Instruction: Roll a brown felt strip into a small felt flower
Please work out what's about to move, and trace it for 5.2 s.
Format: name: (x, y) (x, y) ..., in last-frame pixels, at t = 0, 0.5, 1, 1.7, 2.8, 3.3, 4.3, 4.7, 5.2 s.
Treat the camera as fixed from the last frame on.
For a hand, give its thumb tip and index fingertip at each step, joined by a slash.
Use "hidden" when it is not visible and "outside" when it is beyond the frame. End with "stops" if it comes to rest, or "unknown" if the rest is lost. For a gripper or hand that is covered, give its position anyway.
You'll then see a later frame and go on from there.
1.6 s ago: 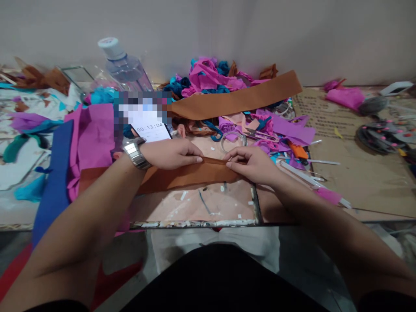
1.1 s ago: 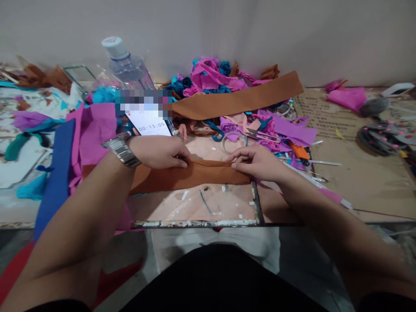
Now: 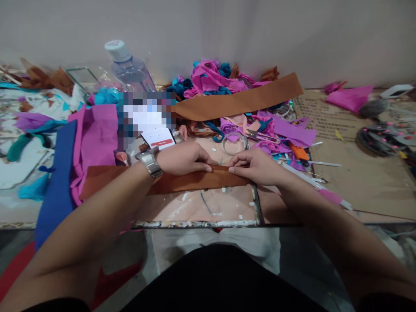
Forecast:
brown felt strip: (173, 183) (174, 178) (173, 177) (177, 190) stops
left hand: (211, 169)/(205, 171) (199, 163)/(188, 167) (186, 159)/(187, 165) (225, 175)/(215, 180) (226, 167)/(220, 175) (218, 172)/(216, 175) (226, 170)/(216, 178) (224, 167)/(221, 172) (226, 163)/(221, 170)
right hand: (228, 171)/(229, 172) (236, 169)/(237, 168) (238, 168)/(239, 167) (227, 172)/(224, 172) (231, 167)/(225, 167) (234, 166)/(227, 167) (229, 167)/(223, 167) stops

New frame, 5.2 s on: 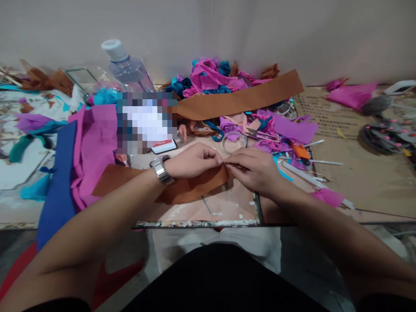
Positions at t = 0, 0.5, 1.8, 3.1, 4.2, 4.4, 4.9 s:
brown felt strip: (177, 191) (177, 190) (142, 177) (143, 176) (177, 175) (178, 173) (175, 176)
left hand: (226, 162)/(221, 170) (225, 163)/(221, 170) (224, 162)/(222, 165) (224, 166)/(223, 168) (209, 150)/(209, 151) (202, 147)/(206, 147) (205, 154)/(210, 151)
right hand: (230, 165)/(222, 164) (230, 163)/(224, 163) (229, 163)/(226, 164) (230, 165)/(229, 167) (235, 158)/(235, 162) stops

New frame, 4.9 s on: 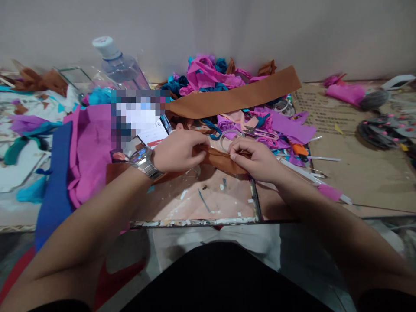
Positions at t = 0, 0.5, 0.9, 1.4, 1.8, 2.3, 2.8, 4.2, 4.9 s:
brown felt strip: (173, 175) (173, 175) (171, 177) (175, 171) (173, 175) (135, 169) (175, 178) stops
left hand: (202, 153)/(208, 150) (210, 153)/(214, 151) (211, 153)/(212, 150) (205, 144)/(211, 144) (213, 157)/(217, 145) (220, 166)/(221, 166) (213, 162)/(211, 165) (217, 166)/(218, 169) (218, 169)/(215, 169)
right hand: (231, 156)/(232, 159) (231, 156)/(232, 159) (230, 157)/(230, 160) (231, 154)/(234, 158) (231, 156)/(232, 159) (225, 164)/(224, 166) (231, 154)/(225, 157) (225, 169)/(221, 168) (226, 165)/(227, 166)

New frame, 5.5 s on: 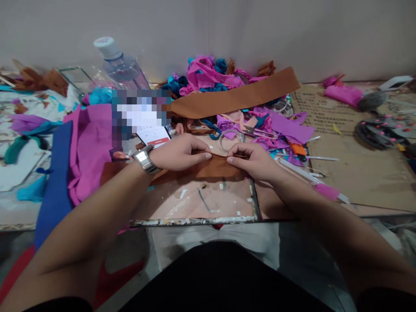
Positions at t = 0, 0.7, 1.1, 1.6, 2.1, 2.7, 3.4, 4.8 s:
left hand: (211, 157)/(207, 162) (201, 157)/(191, 162) (193, 158)/(190, 162) (188, 157)/(188, 160) (187, 163)/(193, 155) (214, 157)/(215, 161) (222, 154)/(218, 163) (186, 171)/(182, 167)
right hand: (226, 160)/(228, 162) (228, 160)/(229, 160) (230, 159)/(228, 158) (231, 155)/(227, 154) (230, 155)/(222, 152) (232, 156)/(222, 152) (233, 160)/(221, 156) (232, 167)/(233, 168)

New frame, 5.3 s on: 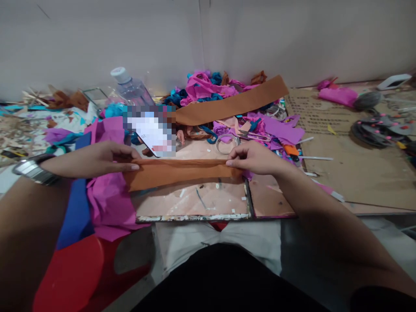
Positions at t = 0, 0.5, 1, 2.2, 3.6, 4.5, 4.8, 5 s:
brown felt strip: (178, 172) (171, 168) (175, 166) (142, 164) (147, 165) stops
left hand: (141, 168)/(140, 168) (103, 153)/(102, 157) (95, 141)/(98, 142) (212, 175)/(212, 166) (217, 163)/(213, 168) (217, 159)/(213, 167) stops
right hand: (227, 164)/(230, 167) (225, 165)/(228, 167) (224, 164)/(228, 167) (224, 167)/(218, 164) (223, 162)/(219, 162) stops

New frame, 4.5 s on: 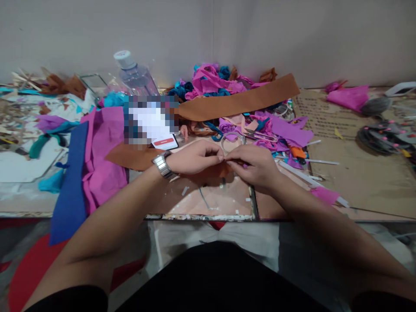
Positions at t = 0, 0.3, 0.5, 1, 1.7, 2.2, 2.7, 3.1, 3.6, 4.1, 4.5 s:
brown felt strip: (148, 159) (149, 158) (150, 159) (167, 155) (171, 155) (169, 157) (169, 157) (168, 156) (168, 154) (196, 157) (171, 153)
left hand: (224, 158)/(219, 166) (223, 158)/(219, 164) (224, 158)/(220, 164) (227, 157)/(225, 161) (226, 158)/(225, 159) (226, 159)/(227, 160) (224, 161)/(226, 162) (222, 163)/(224, 164) (218, 164)/(218, 163) (198, 149)/(210, 146) (223, 162)/(222, 161)
right hand: (229, 161)/(222, 160) (229, 161)/(224, 159) (229, 160)/(225, 159) (231, 157)/(228, 158) (229, 157)/(229, 160) (230, 158)/(228, 161) (230, 162)/(230, 164) (228, 162)/(227, 163) (231, 161)/(229, 163) (240, 154)/(239, 155) (230, 161)/(231, 164)

